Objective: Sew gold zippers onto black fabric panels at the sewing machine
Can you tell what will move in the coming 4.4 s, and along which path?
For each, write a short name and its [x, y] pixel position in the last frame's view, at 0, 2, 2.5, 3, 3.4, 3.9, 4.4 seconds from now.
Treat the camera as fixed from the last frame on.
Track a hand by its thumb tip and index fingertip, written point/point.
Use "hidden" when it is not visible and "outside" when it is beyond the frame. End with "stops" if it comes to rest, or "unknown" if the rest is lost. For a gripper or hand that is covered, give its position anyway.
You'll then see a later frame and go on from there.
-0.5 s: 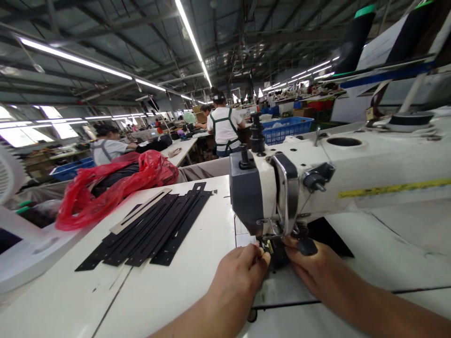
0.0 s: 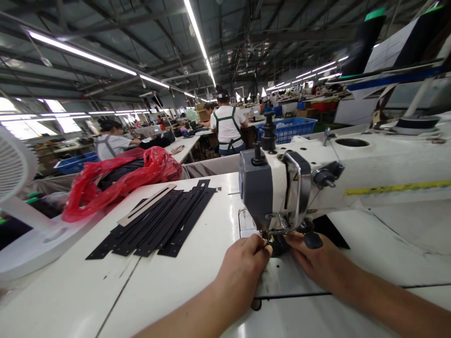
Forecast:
black fabric panel with gold zipper: [315, 232] [351, 266] [343, 281] [337, 302] [341, 306] [341, 300] [336, 294]
left hand: [270, 254]/[272, 253] [261, 285]/[273, 302] outside/[350, 310] [268, 264]/[272, 255] [270, 259]/[274, 256] [271, 257]/[273, 253] [270, 252]/[271, 251]

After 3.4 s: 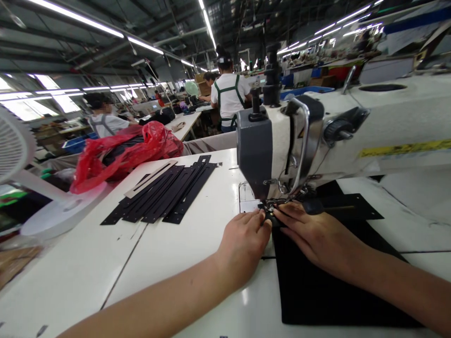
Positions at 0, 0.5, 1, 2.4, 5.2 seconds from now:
black fabric panel with gold zipper: [335, 268] [335, 263] [331, 258] [343, 299] [334, 268]
left hand: [268, 227]/[272, 224] [270, 225]/[272, 222] [268, 221]/[269, 220] [289, 285]/[299, 263] [268, 240]/[270, 242]
right hand: [286, 225]/[272, 215] [287, 222]/[272, 213] [286, 219]/[275, 216] [401, 253]/[367, 251] unknown

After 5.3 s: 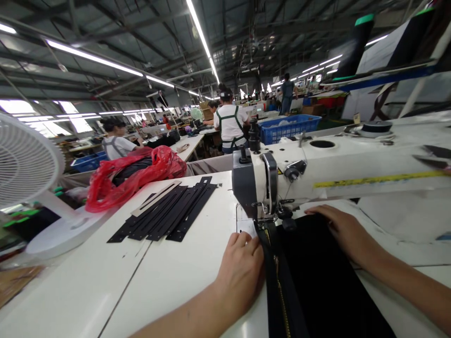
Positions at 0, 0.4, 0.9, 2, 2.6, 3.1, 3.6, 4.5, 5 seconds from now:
black fabric panel with gold zipper: [317, 282] [321, 282] [316, 279] [308, 278] [313, 265] [305, 256] [298, 246] [298, 248] [296, 240]
left hand: [263, 258]/[265, 259] [264, 257]/[264, 260] [265, 254]/[271, 246] [263, 254]/[270, 245] [268, 270]/[273, 265] [265, 251]/[270, 247] [264, 247]/[268, 243] [263, 258]/[273, 244] [268, 249]/[258, 246]
right hand: [323, 211]/[313, 217] [307, 212]/[310, 217] [280, 246]/[266, 234] [276, 257]/[275, 252] [287, 271]/[273, 249] [279, 246]/[267, 235] [276, 231]/[270, 234] unknown

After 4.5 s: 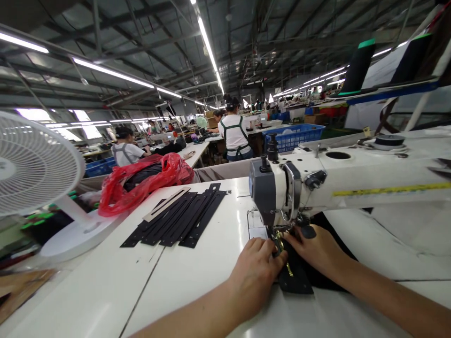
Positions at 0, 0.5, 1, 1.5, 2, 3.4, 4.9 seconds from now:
black fabric panel with gold zipper: [314, 258] [312, 249] [322, 250] [318, 240] [310, 239] [303, 236] [334, 258]
left hand: [278, 268]/[288, 253] [284, 258]/[273, 256] [284, 268]/[287, 269] [279, 253]/[281, 255] [275, 260]/[280, 259] [271, 245]/[272, 247] [269, 292]/[289, 303]

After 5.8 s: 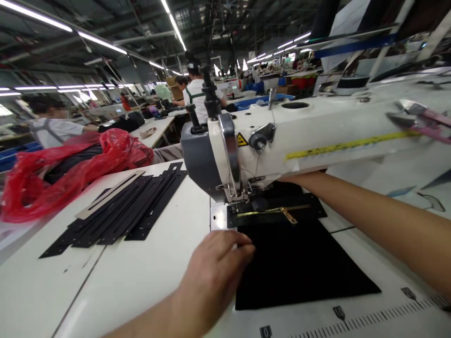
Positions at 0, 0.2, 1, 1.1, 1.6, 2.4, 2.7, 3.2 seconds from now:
black fabric panel with gold zipper: [292, 253] [290, 250] [285, 246] [285, 247] [285, 244] [284, 237] [284, 234] [287, 234]
left hand: [249, 255]/[259, 245] [229, 235]/[236, 225] [233, 227]/[239, 224] [234, 227]/[239, 224] [236, 226]/[239, 226] [236, 221]/[237, 222] [236, 223]/[237, 221] [232, 221]/[237, 219]

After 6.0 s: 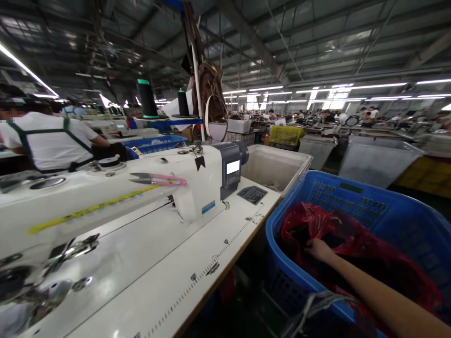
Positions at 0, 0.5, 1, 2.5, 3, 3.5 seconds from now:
black fabric panel with gold zipper: [303, 241] [252, 267] outside hidden outside outside

